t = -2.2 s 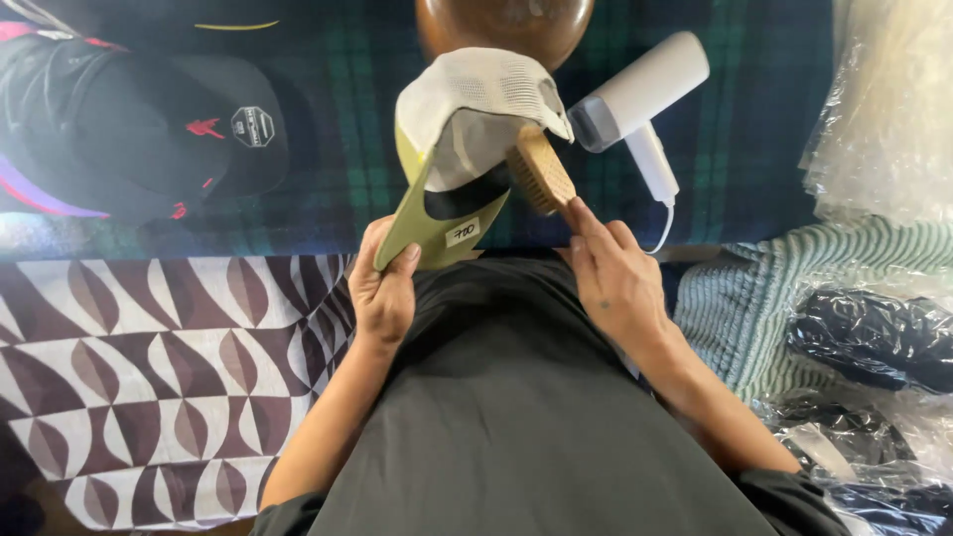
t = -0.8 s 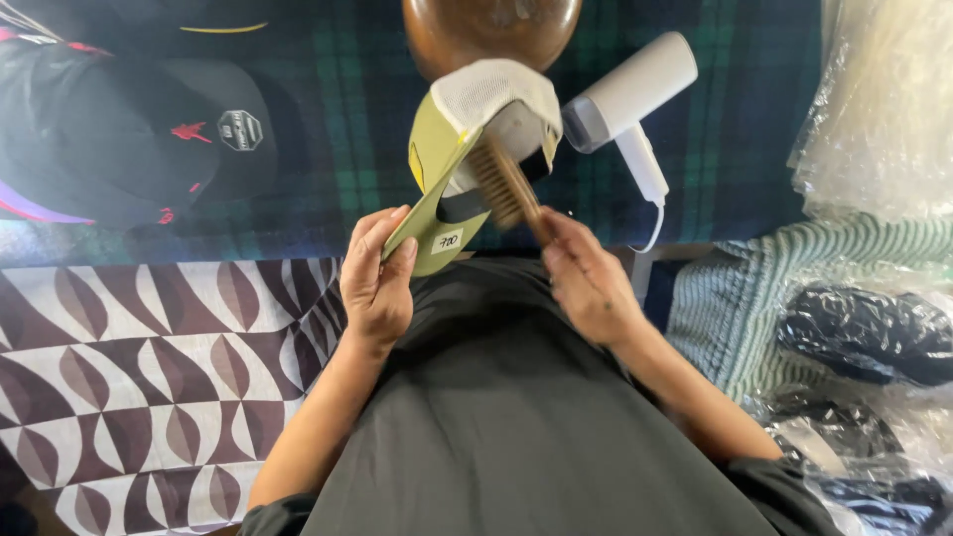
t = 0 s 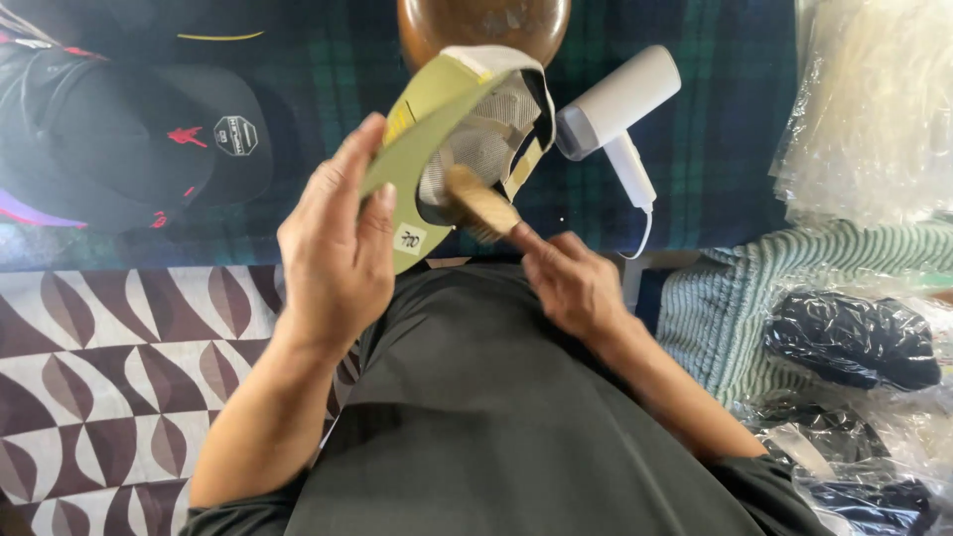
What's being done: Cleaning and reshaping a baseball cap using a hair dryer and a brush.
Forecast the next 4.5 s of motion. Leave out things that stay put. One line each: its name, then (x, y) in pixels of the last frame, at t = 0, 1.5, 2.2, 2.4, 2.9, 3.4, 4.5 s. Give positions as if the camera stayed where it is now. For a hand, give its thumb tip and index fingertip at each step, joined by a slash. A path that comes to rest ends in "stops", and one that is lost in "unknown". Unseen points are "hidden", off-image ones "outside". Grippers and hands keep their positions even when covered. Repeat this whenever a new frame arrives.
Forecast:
green and white mesh baseball cap: (454, 146) (434, 184) (441, 176) (458, 162) (507, 124) (497, 138) (490, 133)
wooden bristle brush: (485, 207) (530, 180) (519, 169) (532, 202) (485, 222) (540, 171) (469, 223)
left hand: (378, 184)/(372, 123) (477, 47)/(539, 15) (454, 42)/(524, 4) (465, 60)/(531, 17) (434, 121)/(479, 69) (410, 169)/(422, 119) (418, 147)/(428, 98)
right hand: (533, 261)/(521, 229) (603, 223)/(587, 205) (580, 194)/(563, 195) (595, 245)/(578, 212) (529, 268)/(520, 236) (560, 231)/(562, 197) (514, 262)/(497, 244)

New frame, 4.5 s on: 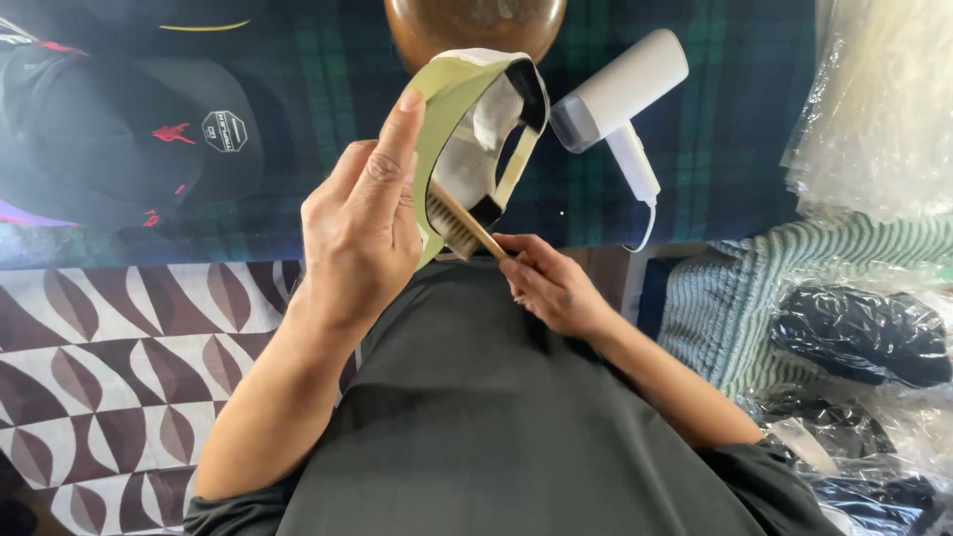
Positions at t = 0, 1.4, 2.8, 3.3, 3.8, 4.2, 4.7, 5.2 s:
green and white mesh baseball cap: (474, 141) (451, 213) (450, 191) (416, 151) (483, 163) (473, 164) (437, 188) (444, 163)
wooden bristle brush: (463, 223) (512, 159) (491, 170) (540, 190) (480, 182) (467, 186) (484, 198) (490, 167)
left hand: (400, 156)/(405, 107) (452, 138)/(515, 46) (405, 142)/(449, 50) (304, 164)/(275, 114) (405, 237)/(382, 218) (384, 228)/(354, 210) (371, 225)/(344, 201) (373, 185)/(366, 143)
right hand: (508, 264)/(492, 244) (552, 197)/(540, 165) (546, 225)/(543, 196) (591, 249)/(574, 233) (497, 221)/(488, 198) (489, 239)/(478, 220) (503, 236)/(501, 217) (522, 227)/(522, 196)

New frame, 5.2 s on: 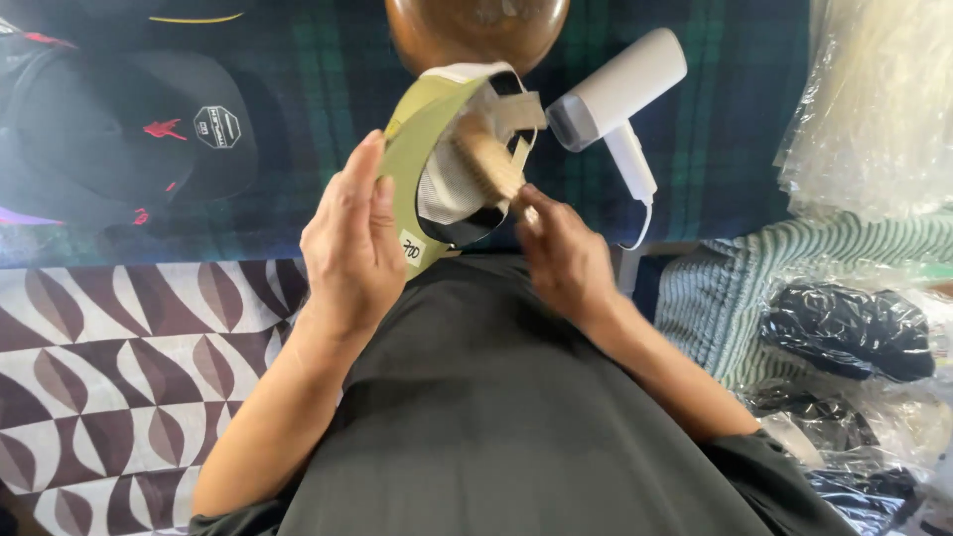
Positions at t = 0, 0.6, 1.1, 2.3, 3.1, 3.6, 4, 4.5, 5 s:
green and white mesh baseball cap: (451, 161) (454, 172) (398, 152) (486, 197) (425, 163) (400, 187) (434, 182) (432, 189) (430, 170)
wooden bristle brush: (491, 164) (474, 187) (500, 235) (430, 223) (405, 263) (528, 200) (566, 210) (490, 181) (433, 213)
left hand: (379, 182)/(372, 140) (399, 114)/(447, 91) (292, 146)/(268, 94) (404, 237)/(409, 211) (344, 229)/(340, 209) (331, 242)/(325, 220) (328, 263)/(330, 236) (385, 246)/(411, 243) (378, 237)/(360, 202)
right hand: (524, 225)/(523, 194) (524, 215)/(504, 196) (561, 272)/(547, 244) (503, 253)/(479, 232) (471, 291)/(452, 268) (560, 248)/(556, 218) (597, 258)/(600, 223) (525, 237)/(526, 228) (481, 256)/(482, 229)

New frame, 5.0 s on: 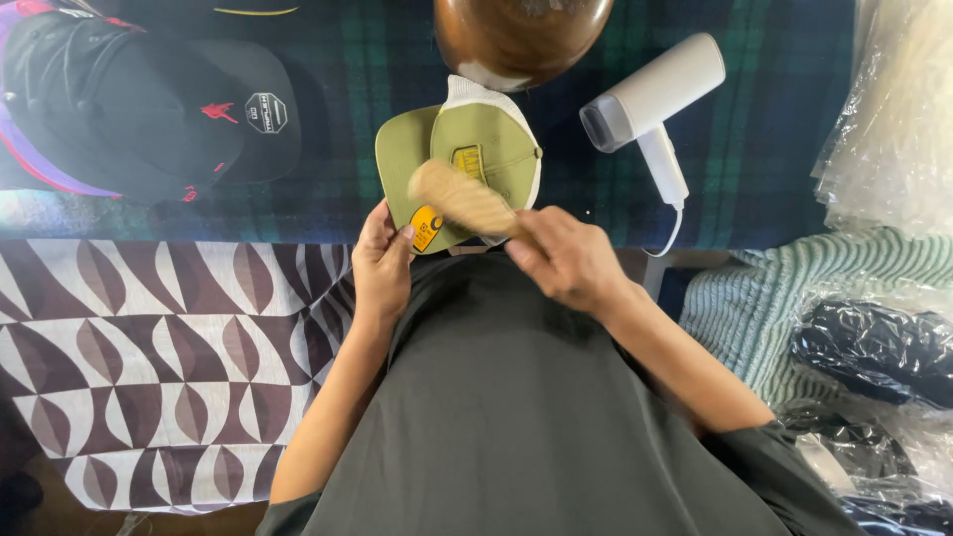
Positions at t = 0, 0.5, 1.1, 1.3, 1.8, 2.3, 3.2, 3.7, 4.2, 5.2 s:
green and white mesh baseball cap: (465, 161) (440, 181) (517, 230) (484, 197) (449, 183) (490, 192) (451, 159) (471, 145) (477, 172) outside
wooden bristle brush: (466, 201) (510, 175) (668, 124) (642, 115) (498, 180) (512, 105) (548, 196) (532, 160) (507, 174) outside
left hand: (410, 224)/(395, 189) (372, 256)/(363, 225) (383, 265)/(391, 256) (371, 217)/(423, 233) (371, 208)/(328, 163) (394, 188)/(397, 163) (354, 211)/(345, 183) (411, 163)/(413, 125) (400, 125)/(401, 80) outside
right hand: (510, 245)/(513, 219) (550, 222)/(557, 212) (669, 199)/(649, 191) (653, 192)/(640, 182) (539, 223)/(551, 208) (550, 175)/(559, 153) (567, 228)/(574, 226) (558, 228)/(565, 206) (541, 222)/(547, 190) outside

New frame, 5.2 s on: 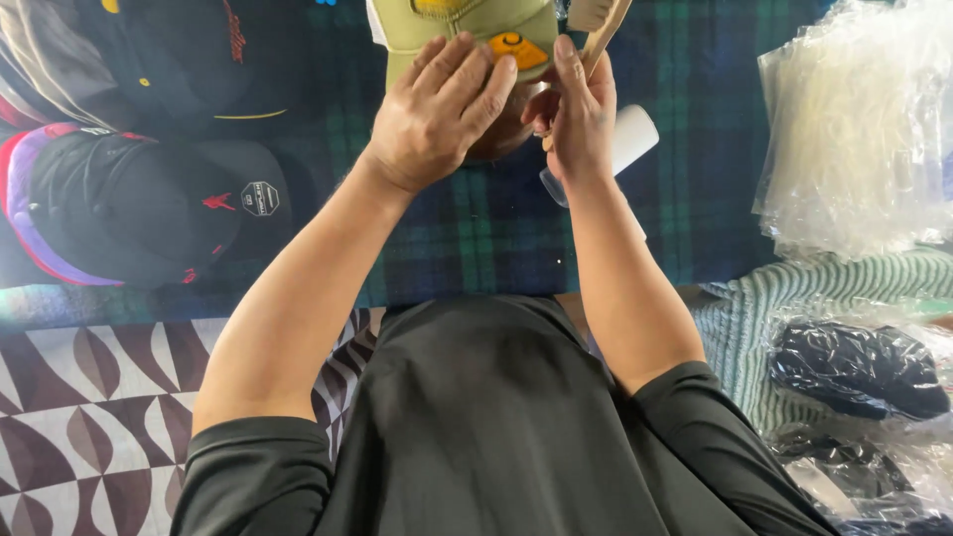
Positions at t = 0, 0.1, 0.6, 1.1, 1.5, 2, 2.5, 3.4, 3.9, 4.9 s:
green and white mesh baseball cap: (465, 27) (463, 32) (470, 86) (468, 102) (474, 167) (477, 171) (466, 162) (472, 173) stops
wooden bristle brush: (597, 27) (608, 22) (603, 14) (612, 32) (613, 101) (585, 160) (558, 161) (567, 47) (556, 41) (516, 91)
left hand: (499, 91)/(511, 66) (488, 115)/(507, 94) (501, 216)/(506, 181) (382, 90)/(411, 75) (406, 164)/(396, 131) (414, 214)/(401, 194) (414, 207)/(407, 197) (400, 105)/(410, 79) (406, 86)/(428, 84) (424, 223)/(425, 215)
right hand: (561, 46)/(554, 54) (569, 47)/(577, 74) (545, 71)/(536, 53) (548, 83)/(538, 64) (539, 150)/(554, 157) (516, 204)/(553, 221) (522, 208)/(537, 211) (532, 101)/(544, 116) (523, 88)/(515, 89) (538, 137)/(555, 118)

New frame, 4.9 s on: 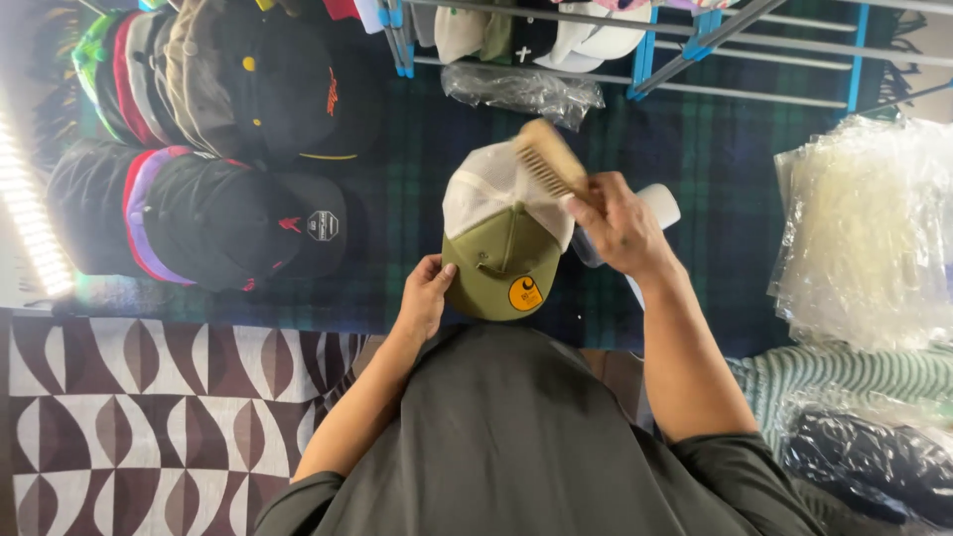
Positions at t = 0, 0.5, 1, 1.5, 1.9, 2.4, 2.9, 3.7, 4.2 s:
wooden bristle brush: (552, 161) (514, 170) (577, 156) (553, 125) (596, 130) (428, 157) (432, 129) (423, 215) (498, 200)
left hand: (456, 263)/(457, 256) (450, 266)/(453, 260) (447, 268)/(451, 263) (444, 268)/(448, 264) (442, 269)/(439, 264) (441, 213)/(447, 211) (421, 153)/(409, 130) (417, 252)/(404, 229) (472, 238)/(464, 200)
right hand: (568, 199)/(583, 186) (553, 192)/(547, 164) (594, 172)/(599, 164) (586, 156)/(587, 133) (617, 155)/(621, 146) (527, 219)/(536, 198) (579, 161)/(573, 148) (557, 172)/(551, 154) (564, 181)/(562, 160)

